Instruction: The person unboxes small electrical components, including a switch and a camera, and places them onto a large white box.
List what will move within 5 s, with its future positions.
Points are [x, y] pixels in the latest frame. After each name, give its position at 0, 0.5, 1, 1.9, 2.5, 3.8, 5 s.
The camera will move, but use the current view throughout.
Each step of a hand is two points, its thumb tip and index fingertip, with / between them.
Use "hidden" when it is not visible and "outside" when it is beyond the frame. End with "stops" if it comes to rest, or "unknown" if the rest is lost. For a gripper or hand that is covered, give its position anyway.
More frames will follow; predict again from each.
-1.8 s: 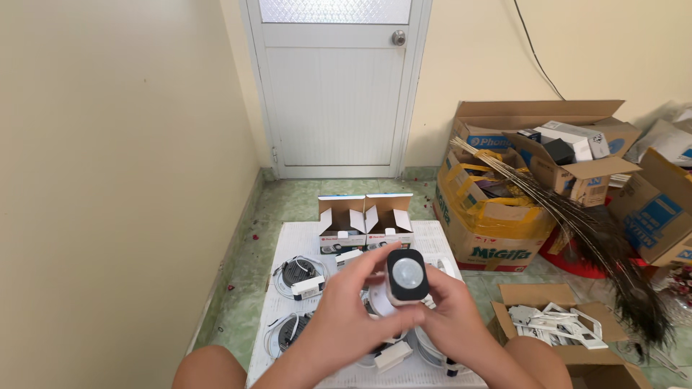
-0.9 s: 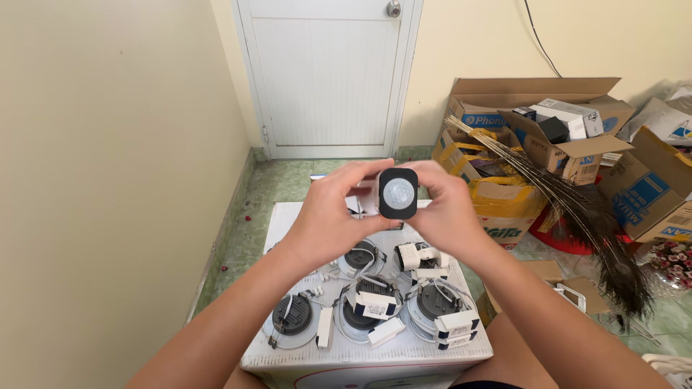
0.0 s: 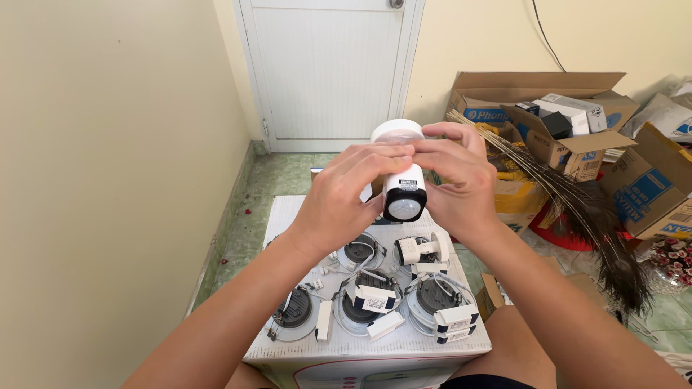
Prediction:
white motion sensor with black face and round base: [402, 175] [408, 174] [409, 177] [404, 175] [406, 187] [432, 190] [407, 175]
left hand: [408, 183]/[411, 165] [410, 187]/[413, 148] [411, 200]/[408, 142] [413, 207]/[398, 151] [410, 209]/[410, 153] [433, 222]/[448, 152] [421, 210]/[405, 145]
right hand: [398, 162]/[401, 160] [400, 164]/[405, 156] [404, 176]/[405, 164] [396, 195]/[402, 185] [402, 190]/[404, 173] [404, 200]/[413, 192] [412, 184]/[429, 150]

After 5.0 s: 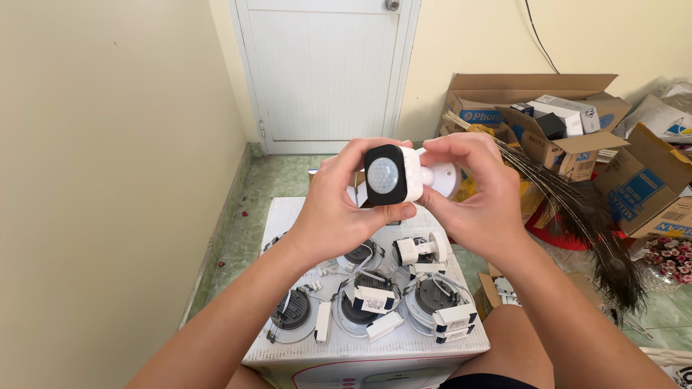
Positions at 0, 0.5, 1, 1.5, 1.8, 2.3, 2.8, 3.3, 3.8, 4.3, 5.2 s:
white motion sensor with black face and round base: [407, 175] [407, 184] [425, 178] [434, 180] [420, 175] [415, 176] [414, 176] [412, 184] [410, 185] [412, 195] [404, 191]
left hand: [420, 209]/[404, 145] [418, 220]/[395, 154] [430, 246]/[409, 184] [432, 215]/[410, 211] [402, 193]/[385, 181] [385, 214]/[366, 156] [385, 215]/[364, 151] [387, 207]/[371, 153] [389, 215]/[368, 157] [394, 235]/[370, 160] [380, 219]/[362, 164]
right hand: [411, 184]/[428, 150] [417, 191]/[426, 161] [424, 191]/[414, 168] [433, 176]/[419, 176] [442, 177]/[422, 198] [448, 184]/[429, 193] [441, 196]/[430, 183] [427, 214]/[438, 162] [440, 205]/[432, 164] [436, 214]/[436, 166] [435, 211]/[429, 162]

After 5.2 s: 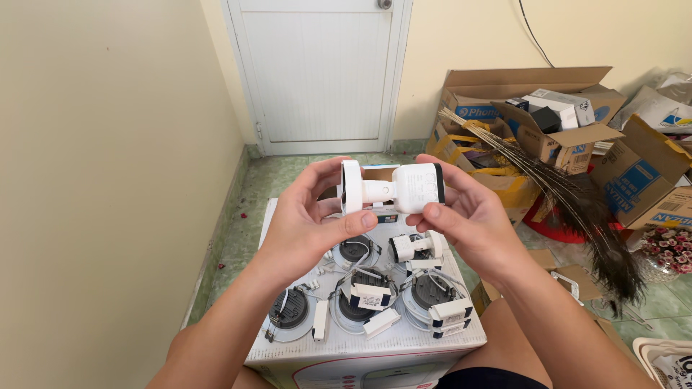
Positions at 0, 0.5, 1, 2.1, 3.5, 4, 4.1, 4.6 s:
left hand: [369, 218]/[352, 164] [373, 235]/[356, 165] [369, 220]/[355, 171] [374, 231]/[354, 164] [372, 234]/[354, 164] [370, 219]/[362, 171] stops
right hand: [424, 208]/[419, 160] [419, 209]/[415, 173] [415, 224]/[421, 177] [417, 218]/[414, 171] [419, 216]/[414, 173] [416, 226]/[423, 178] [415, 229]/[421, 181] [418, 214]/[410, 174]

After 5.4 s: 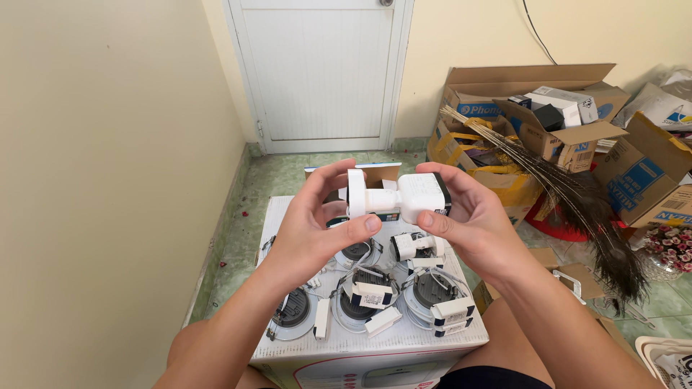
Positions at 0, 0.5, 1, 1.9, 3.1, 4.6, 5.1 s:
white motion sensor with black face and round base: [400, 198] [398, 200] [399, 205] [392, 248] [398, 253] [401, 249] [401, 241]
left hand: [375, 221]/[357, 164] [379, 227]/[363, 170] [393, 259]/[363, 200] [402, 266]/[398, 251] [408, 272]/[405, 255] [414, 267]/[405, 249] [415, 258]/[405, 242]
right hand: [422, 217]/[419, 171] [417, 233]/[420, 167] [428, 214]/[425, 177] [400, 231]/[383, 209] [413, 236]/[391, 214] [420, 231]/[412, 204] [427, 224]/[425, 203]

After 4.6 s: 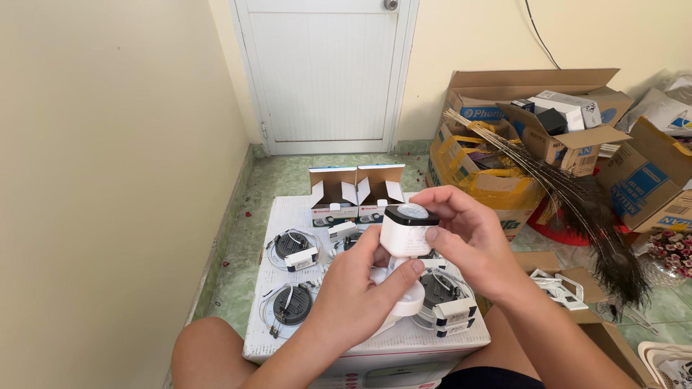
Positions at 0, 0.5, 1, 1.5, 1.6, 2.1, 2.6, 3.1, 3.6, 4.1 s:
white motion sensor with black face and round base: [405, 247] [406, 239] [402, 240] [396, 245] [398, 247] [399, 241] [399, 245] [398, 225] [388, 226] [405, 207]
left hand: [418, 265]/[409, 247] [419, 256]/[410, 240] [415, 253]/[405, 237] [409, 261]/[405, 240] [410, 263]/[403, 246] [412, 257]/[393, 249] [411, 260]/[408, 234] [405, 259]/[396, 232] [395, 234]/[367, 189] [415, 239]/[406, 191]
right hand: [424, 230]/[416, 203] [430, 223]/[429, 203] [426, 225]/[424, 199] [427, 227]/[411, 205] [425, 230]/[413, 208] [423, 229]/[415, 203] [442, 217]/[407, 195] [406, 204]/[394, 184] [419, 227]/[399, 217] [387, 249]/[390, 214]

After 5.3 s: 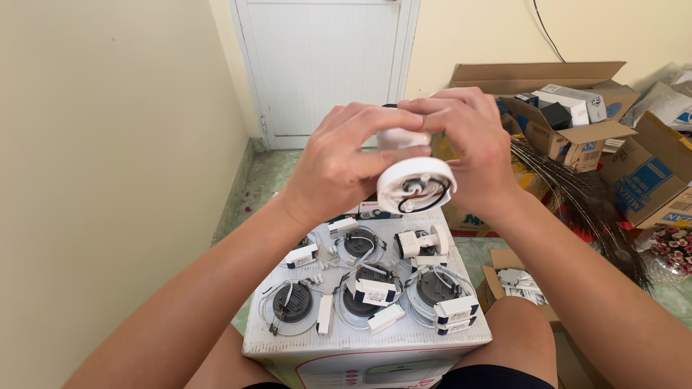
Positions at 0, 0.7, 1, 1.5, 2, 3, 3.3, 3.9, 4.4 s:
white motion sensor with black face and round base: [412, 169] [411, 180] [415, 181] [422, 174] [420, 153] [439, 184] [459, 187] [469, 195] [455, 188]
left hand: [414, 158]/[426, 155] [413, 168]/[426, 165] [403, 163]/[409, 161] [416, 175]/[415, 166] [427, 178]/[416, 173] [427, 184]/[426, 175] [435, 179]/[460, 168] [446, 187]/[468, 176] [431, 176]/[450, 157]
right hand: [401, 143]/[413, 128] [403, 157]/[409, 137] [405, 169]/[404, 141] [410, 175]/[423, 161] [399, 197]/[416, 169] [420, 194]/[429, 179] [407, 197]/[421, 156] [418, 205]/[440, 162] [428, 181]/[436, 150]

